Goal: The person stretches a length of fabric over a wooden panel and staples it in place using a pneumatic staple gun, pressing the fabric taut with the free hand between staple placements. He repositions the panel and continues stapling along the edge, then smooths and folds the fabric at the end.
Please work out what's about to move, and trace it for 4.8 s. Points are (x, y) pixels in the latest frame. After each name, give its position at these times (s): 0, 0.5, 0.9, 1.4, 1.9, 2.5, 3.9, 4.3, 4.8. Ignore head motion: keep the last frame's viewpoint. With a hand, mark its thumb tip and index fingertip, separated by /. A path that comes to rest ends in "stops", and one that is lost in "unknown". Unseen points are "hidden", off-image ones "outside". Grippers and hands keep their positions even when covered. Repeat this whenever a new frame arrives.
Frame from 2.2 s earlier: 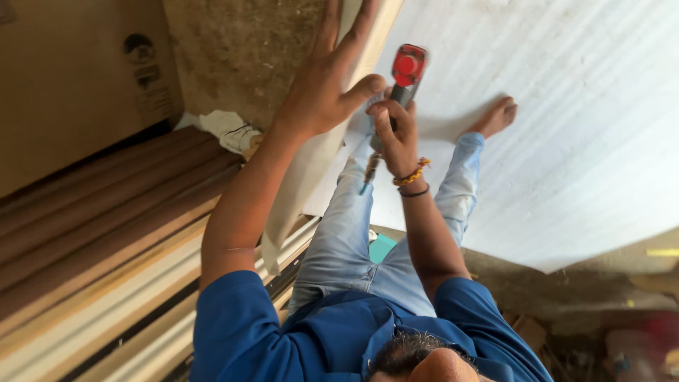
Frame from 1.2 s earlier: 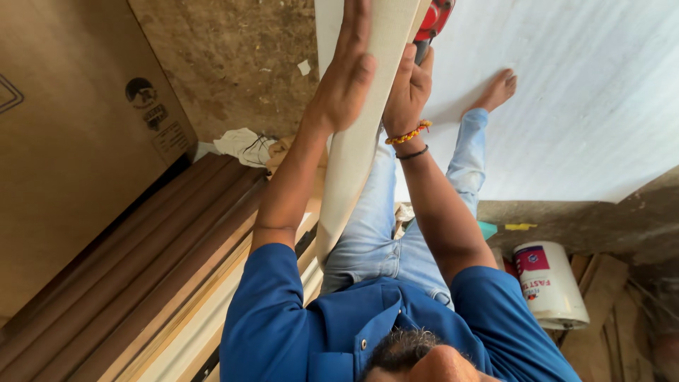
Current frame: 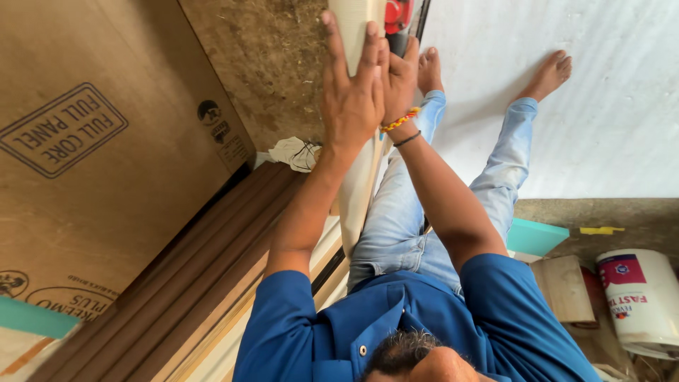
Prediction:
red and grey pneumatic staple gun: (401, 19) (439, 54) (378, 70) (390, 84) (379, 83) (400, 70) (430, 83) (423, 78) (390, 76)
wooden panel covered in cream fabric: (361, 101) (364, 110) (357, 133) (354, 139) (353, 140) (356, 112) (374, 116) (371, 121) (352, 115)
left hand: (378, 65)/(370, 29) (329, 64)/(313, 33) (311, 74)/(297, 39) (322, 72)/(294, 40) (328, 67)/(297, 36) (333, 75)/(350, 55) (391, 142)/(394, 114) (351, 79)/(357, 41) (367, 112)/(356, 81)
right hand: (376, 45)/(367, 56) (436, 68)/(457, 38) (402, 77)/(389, 49) (407, 96)/(401, 68) (401, 90)/(401, 70) (375, 103)/(374, 111) (400, 112)/(395, 100) (403, 104)/(387, 112) (368, 104)/(361, 96)

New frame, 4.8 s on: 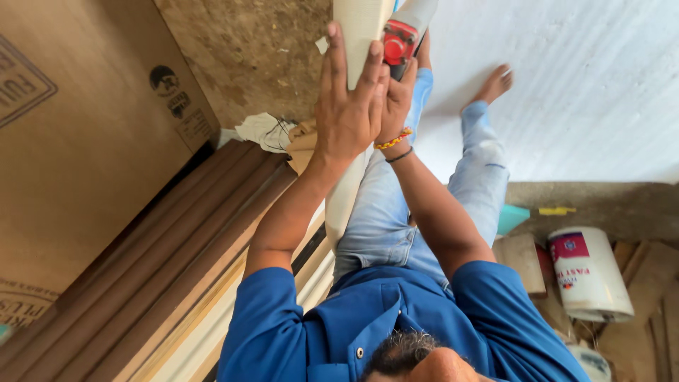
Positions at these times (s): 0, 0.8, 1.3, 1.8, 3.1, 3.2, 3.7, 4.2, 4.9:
red and grey pneumatic staple gun: (402, 40) (399, 69) (382, 91) (414, 73) (432, 82) (430, 83) (424, 75) (408, 83) (426, 81)
wooden panel covered in cream fabric: (359, 85) (354, 127) (344, 140) (351, 132) (376, 139) (377, 143) (368, 134) (362, 151) (370, 128)
left hand: (380, 81)/(375, 41) (317, 66)/(292, 37) (313, 74)/(295, 40) (331, 65)/(307, 45) (363, 91)/(378, 55) (371, 106)/(371, 66) (354, 118)/(361, 72) (374, 110)/(365, 77) (343, 106)/(348, 86)
right hand: (374, 73)/(365, 63) (424, 92)/(414, 58) (406, 100)/(399, 75) (414, 90)/(419, 65) (413, 103)/(388, 115) (411, 102)/(389, 113) (404, 99)/(381, 105) (391, 99)/(375, 107) (418, 109)/(431, 89)

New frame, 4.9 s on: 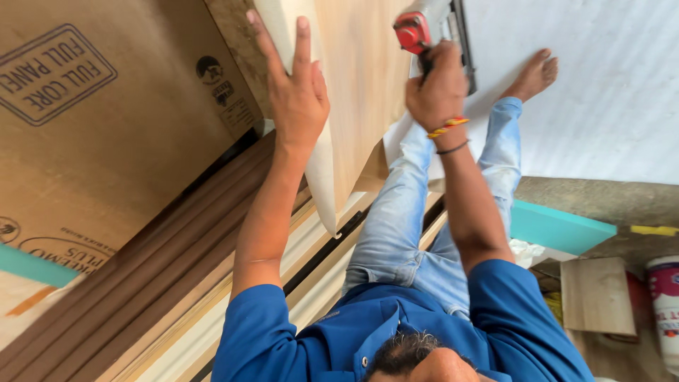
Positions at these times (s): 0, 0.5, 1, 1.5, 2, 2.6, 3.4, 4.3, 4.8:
red and grey pneumatic staple gun: (430, 34) (370, 69) (412, 40) (416, 56) (386, 62) (389, 58) (443, 52) (367, 95) (377, 107)
wooden panel covered in cream fabric: (345, 85) (346, 120) (352, 106) (375, 96) (343, 109) (340, 101) (332, 114) (344, 143) (345, 146)
left hand: (317, 61)/(303, 27) (304, 66)/(277, 31) (329, 60)/(294, 28) (353, 10)/outside (322, 58)/(346, 26) (316, 46)/(335, 7) (337, 90)/(319, 64) (316, 90)/(299, 67) (322, 88)/(300, 64)
right hand: (423, 71)/(435, 43) (400, 87)/(382, 56) (396, 78)/(431, 46) (387, 89)/(375, 98) (363, 87)/(352, 102) (366, 83)/(356, 92) (425, 98)/(428, 87) (396, 103)/(380, 74) (402, 113)/(392, 91)

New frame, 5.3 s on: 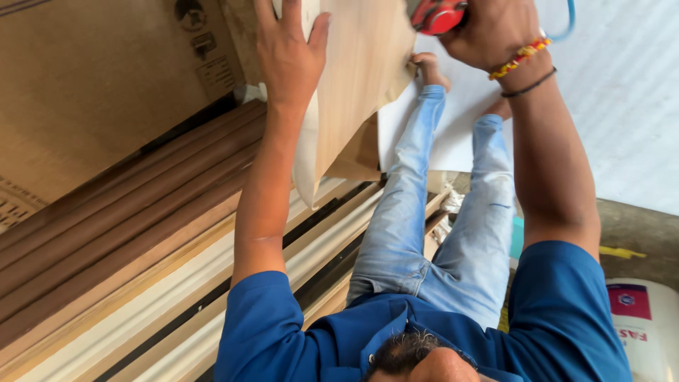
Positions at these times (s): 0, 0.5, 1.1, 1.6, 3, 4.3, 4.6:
red and grey pneumatic staple gun: (437, 15) (611, 73) (637, 5) outside stops
wooden panel covered in cream fabric: (345, 80) (363, 13) (313, 67) (422, 48) outside outside outside
left hand: (326, 17)/outside (326, 22)/outside (244, 155)/(266, 136) (337, 155)/(370, 149) outside unknown
right hand: (458, 19)/(463, 4) (602, 93)/(601, 78) (626, 27)/(624, 11) outside unknown

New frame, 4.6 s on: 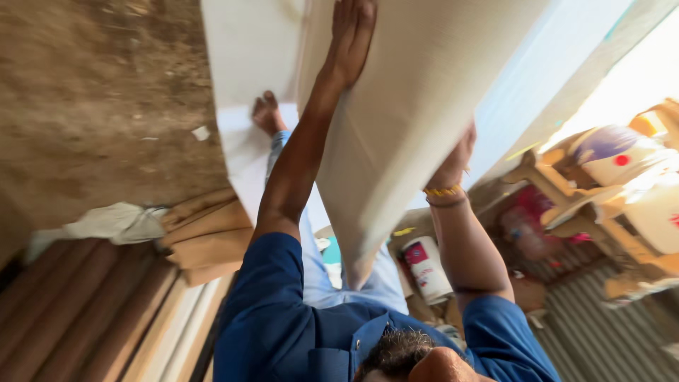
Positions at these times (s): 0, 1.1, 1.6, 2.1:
wooden panel covered in cream fabric: (408, 106) (341, 109) (345, 120) (340, 108)
right hand: (463, 119)/(442, 109) (371, 95)/(353, 114) (383, 53)/(365, 69) (413, 33)/(377, 43)

